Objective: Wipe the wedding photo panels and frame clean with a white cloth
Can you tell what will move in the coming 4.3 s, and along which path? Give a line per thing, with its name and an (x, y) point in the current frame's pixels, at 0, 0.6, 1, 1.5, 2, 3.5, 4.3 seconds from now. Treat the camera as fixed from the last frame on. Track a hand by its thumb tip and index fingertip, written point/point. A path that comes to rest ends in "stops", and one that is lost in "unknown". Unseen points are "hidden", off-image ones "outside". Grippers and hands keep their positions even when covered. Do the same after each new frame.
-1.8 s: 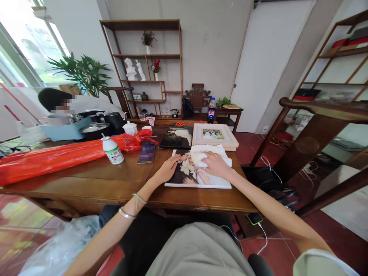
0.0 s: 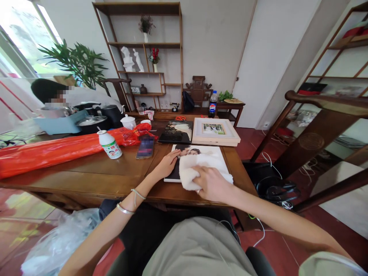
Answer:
white cloth: (201, 170) (195, 165) (194, 154) (193, 161) (186, 145) (218, 160) (203, 171)
left hand: (177, 157)/(183, 153) (177, 158)/(183, 153) (178, 158)/(183, 153) (177, 158)/(183, 153) (178, 158)/(182, 155) (185, 164)/(186, 154) (179, 159)/(182, 152)
right hand: (198, 187)/(196, 183) (191, 181)/(189, 178) (190, 166)/(189, 162) (191, 172)/(191, 167) (181, 153)/(179, 149) (214, 168)/(211, 166) (203, 185)/(198, 183)

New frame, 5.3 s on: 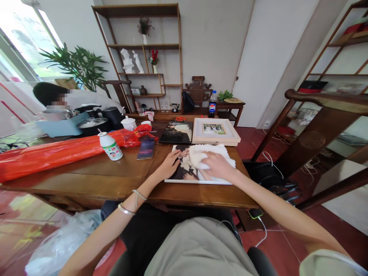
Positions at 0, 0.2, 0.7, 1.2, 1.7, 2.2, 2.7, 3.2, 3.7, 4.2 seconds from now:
white cloth: (210, 156) (214, 152) (208, 162) (217, 172) (211, 152) (212, 160) (214, 153) (202, 173) (194, 162) (190, 159)
right hand: (207, 167)/(203, 165) (210, 162)/(206, 161) (206, 174)/(201, 172) (217, 184)/(211, 183) (211, 161)/(207, 161) (210, 174)/(205, 173) (206, 164)/(205, 160) (195, 195)/(193, 187) (183, 177)/(186, 172) (182, 163)/(185, 162)

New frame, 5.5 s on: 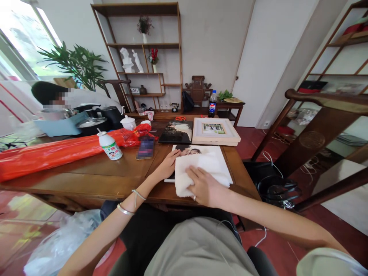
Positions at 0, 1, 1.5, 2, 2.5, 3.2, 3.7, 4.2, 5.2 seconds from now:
white cloth: (199, 172) (207, 161) (212, 161) (216, 151) (213, 170) (211, 166) (212, 149) (204, 171) (208, 154)
right hand: (192, 191)/(191, 185) (201, 177)/(197, 172) (206, 174)/(204, 172) (212, 161)/(207, 161) (211, 186)/(207, 184) (207, 182)/(203, 179) (208, 159)/(204, 158) (201, 190)/(196, 185) (202, 165)/(197, 162)

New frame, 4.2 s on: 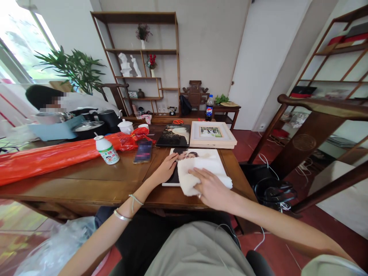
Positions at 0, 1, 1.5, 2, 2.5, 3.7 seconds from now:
white cloth: (201, 174) (205, 157) (197, 177) (193, 166) (194, 153) (207, 166)
white wedding photo panel with yellow stand: (194, 156) (194, 156) (194, 156) (194, 156) (194, 156) (184, 164)
left hand: (176, 162)/(180, 156) (176, 162)/(180, 155) (177, 163)/(182, 156) (177, 164)/(181, 157) (176, 162)/(181, 156) (159, 144)/(163, 140)
right hand: (199, 193)/(193, 188) (199, 168)/(195, 165) (191, 195)/(188, 190) (185, 180)/(184, 176) (189, 163)/(188, 160) (203, 182)/(203, 184)

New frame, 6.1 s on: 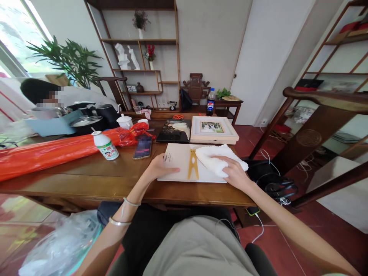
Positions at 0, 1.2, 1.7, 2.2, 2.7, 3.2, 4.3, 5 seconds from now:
white cloth: (219, 160) (220, 158) (220, 158) (220, 158) (216, 153) (216, 153) (196, 165) (187, 170)
right hand: (225, 172)/(222, 177) (225, 171)/(222, 174) (224, 171)/(221, 174) (224, 169)/(220, 171) (212, 166)/(208, 164) (213, 165)/(208, 164) (191, 176)/(189, 177) (177, 185)/(178, 182)

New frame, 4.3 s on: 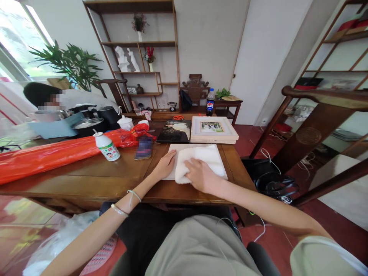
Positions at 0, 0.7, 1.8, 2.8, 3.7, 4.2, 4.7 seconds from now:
white cloth: (197, 164) (188, 169) (203, 147) (213, 154) (203, 169) (203, 150) (193, 158)
right hand: (191, 176)/(190, 176) (178, 184)/(179, 182) (201, 150)/(199, 148) (208, 167)/(203, 166) (202, 187)/(193, 180) (200, 161)/(193, 157) (192, 171)/(187, 166)

